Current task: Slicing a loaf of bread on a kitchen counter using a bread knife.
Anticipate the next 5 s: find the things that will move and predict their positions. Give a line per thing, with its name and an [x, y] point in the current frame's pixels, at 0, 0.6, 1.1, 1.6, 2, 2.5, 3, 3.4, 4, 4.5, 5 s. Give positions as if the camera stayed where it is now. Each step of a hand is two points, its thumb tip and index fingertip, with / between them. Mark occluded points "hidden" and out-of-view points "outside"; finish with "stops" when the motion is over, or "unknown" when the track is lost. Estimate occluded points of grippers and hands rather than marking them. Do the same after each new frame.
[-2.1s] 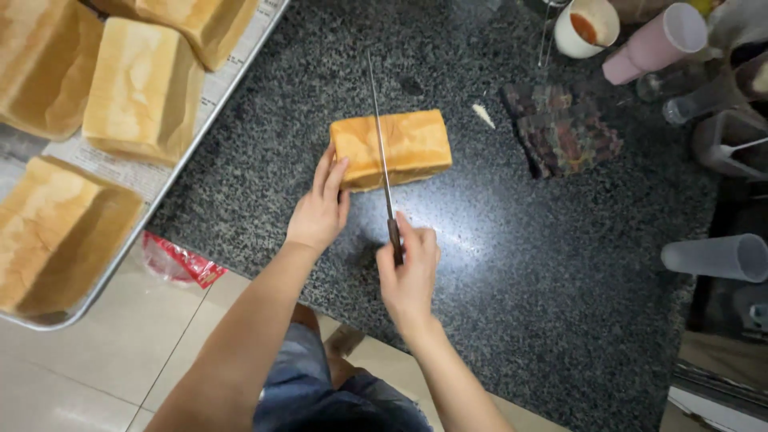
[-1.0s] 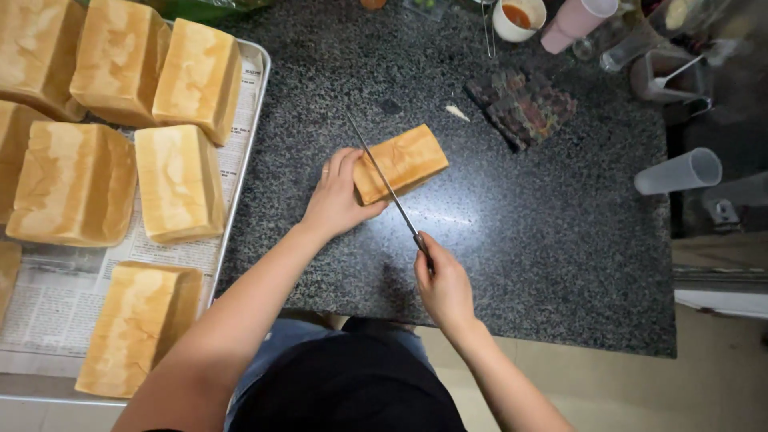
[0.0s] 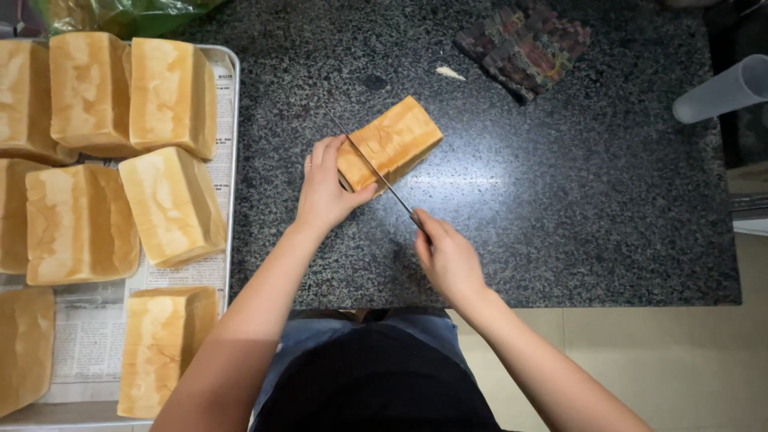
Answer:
bread knife with dark handle: [384, 180] [401, 204] [374, 172] [380, 177] [404, 207] [382, 179] [373, 168] [406, 211] [390, 190] [382, 171] [399, 200]
left hand: [373, 194]/[345, 139] [375, 193]/[345, 141] [376, 194]/[345, 140] [372, 194]/[349, 147] [373, 192]/[353, 159] stops
right hand: [419, 236]/[415, 213] [441, 264]/[436, 238] [406, 221]/[404, 200] [412, 228]/[409, 205] [437, 262]/[432, 237] [417, 234]/[412, 210] [406, 221]/[402, 199] [438, 267]/[433, 243] [415, 224]/[411, 201] [433, 248]/[430, 225] [434, 256]/[430, 232]

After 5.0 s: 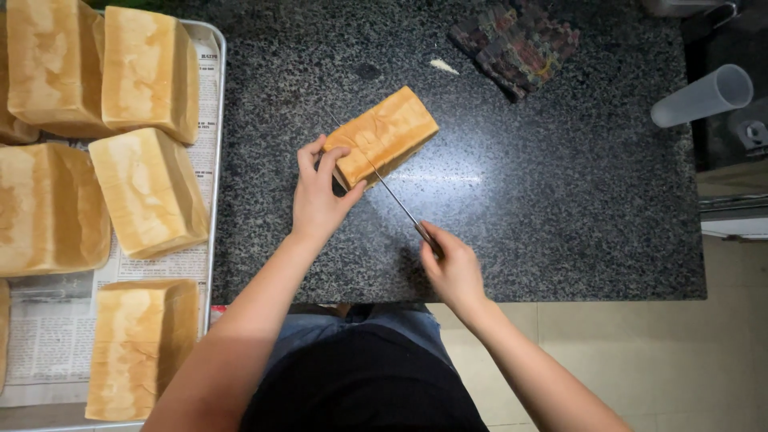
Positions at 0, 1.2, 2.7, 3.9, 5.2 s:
bread knife with dark handle: [389, 190] [387, 190] [396, 202] [367, 160] [373, 170]
right hand: [424, 247]/[420, 223] [420, 247]/[416, 223] [427, 255]/[422, 232] [397, 213]/[393, 192] [403, 229]/[404, 206]

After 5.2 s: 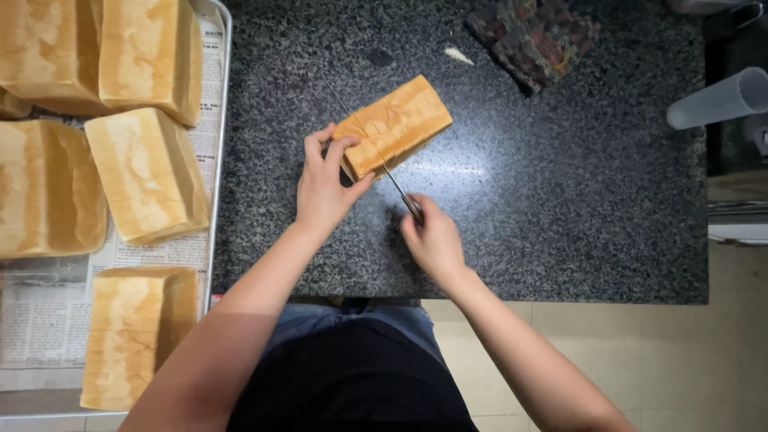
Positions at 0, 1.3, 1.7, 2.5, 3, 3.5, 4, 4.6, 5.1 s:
bread knife with dark handle: [379, 158] [389, 178] [380, 163] [384, 171] [376, 151] [402, 195] [385, 170] [377, 156] [394, 187]
right hand: [407, 220]/[408, 197] [418, 240]/[417, 223] [410, 226]/[411, 209] [415, 234]/[414, 218] [403, 212]/[402, 196] [426, 252]/[426, 235] [418, 236]/[416, 218] [405, 218]/[404, 199] [420, 248]/[421, 229]

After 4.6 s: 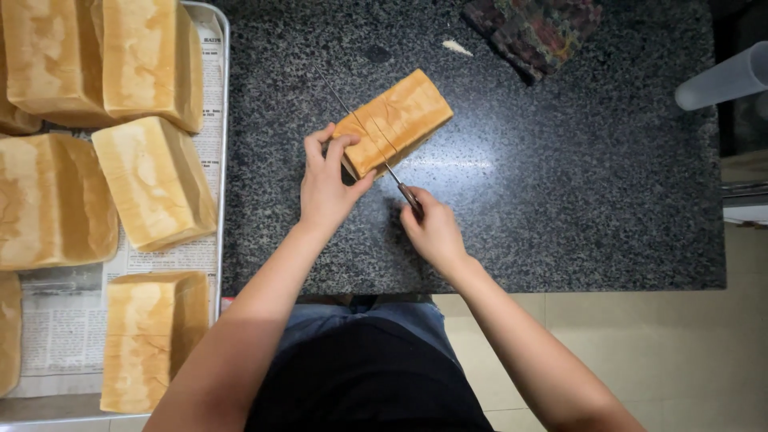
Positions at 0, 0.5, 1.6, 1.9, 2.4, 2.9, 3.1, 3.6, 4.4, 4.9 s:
bread knife with dark handle: [377, 151] [395, 182] [378, 160] [405, 195] [378, 159] [373, 154] [373, 153] [375, 158] [373, 153] [396, 184]
left hand: [373, 177]/[354, 141] [372, 173]/[358, 141] [369, 177]/[356, 145] [370, 176]/[357, 145] [369, 176]/[355, 145] [368, 175]/[355, 146] [369, 177]/[355, 146] [369, 177]/[355, 146] [367, 184]/[364, 153] [368, 183]/[366, 154]
right hand: [407, 212]/[405, 193] [423, 242]/[423, 223] [407, 221]/[405, 201] [433, 253]/[431, 233] [406, 217]/[405, 198] [403, 213]/[403, 196] [401, 212]/[401, 194] [404, 216]/[404, 198] [404, 211]/[403, 187] [426, 241]/[425, 218]

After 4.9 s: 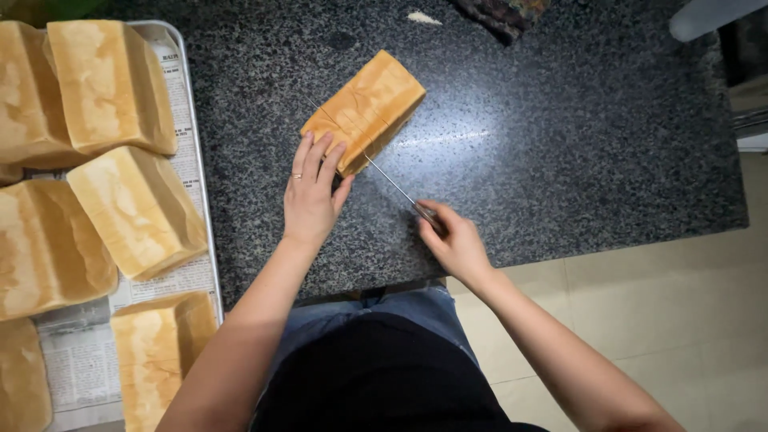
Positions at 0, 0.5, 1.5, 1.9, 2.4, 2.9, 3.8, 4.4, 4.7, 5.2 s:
bread knife with dark handle: [382, 172] [379, 171] [375, 172] [370, 166] [353, 149] [376, 170] [360, 157] [371, 169] [364, 164] [365, 162]
left hand: [352, 175]/[345, 145] [351, 175]/[342, 145] [349, 177]/[339, 147] [351, 180]/[343, 149] [351, 180]/[345, 150] [350, 180]/[344, 149] [354, 182]/[342, 152] [350, 178]/[345, 148] [353, 180]/[345, 151] [351, 178]/[325, 153]
right hand: [419, 225]/[415, 202] [421, 224]/[413, 199] [417, 223]/[410, 199] [413, 221]/[406, 196] [392, 199]/[385, 175] [419, 230]/[414, 207] [397, 211]/[394, 191] [411, 219]/[405, 199] [406, 216]/[399, 195] [400, 210]/[395, 189]

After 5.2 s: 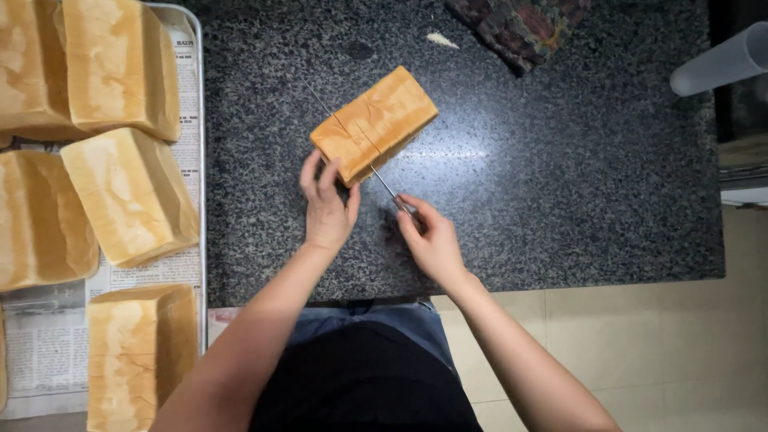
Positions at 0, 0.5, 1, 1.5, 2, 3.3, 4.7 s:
bread knife with dark handle: [373, 169] [382, 181] [396, 197] [372, 168] [369, 165] [377, 180] [399, 204]
left hand: [357, 184]/[335, 157] [363, 184]/[308, 146] [363, 183]/[319, 148] [357, 179]/[349, 159] stops
right hand: [404, 219]/[401, 198] [413, 230]/[408, 210] [427, 248]/[423, 228] [409, 228]/[404, 207] [402, 221]/[399, 201] [411, 235]/[408, 213] [428, 254]/[425, 235]

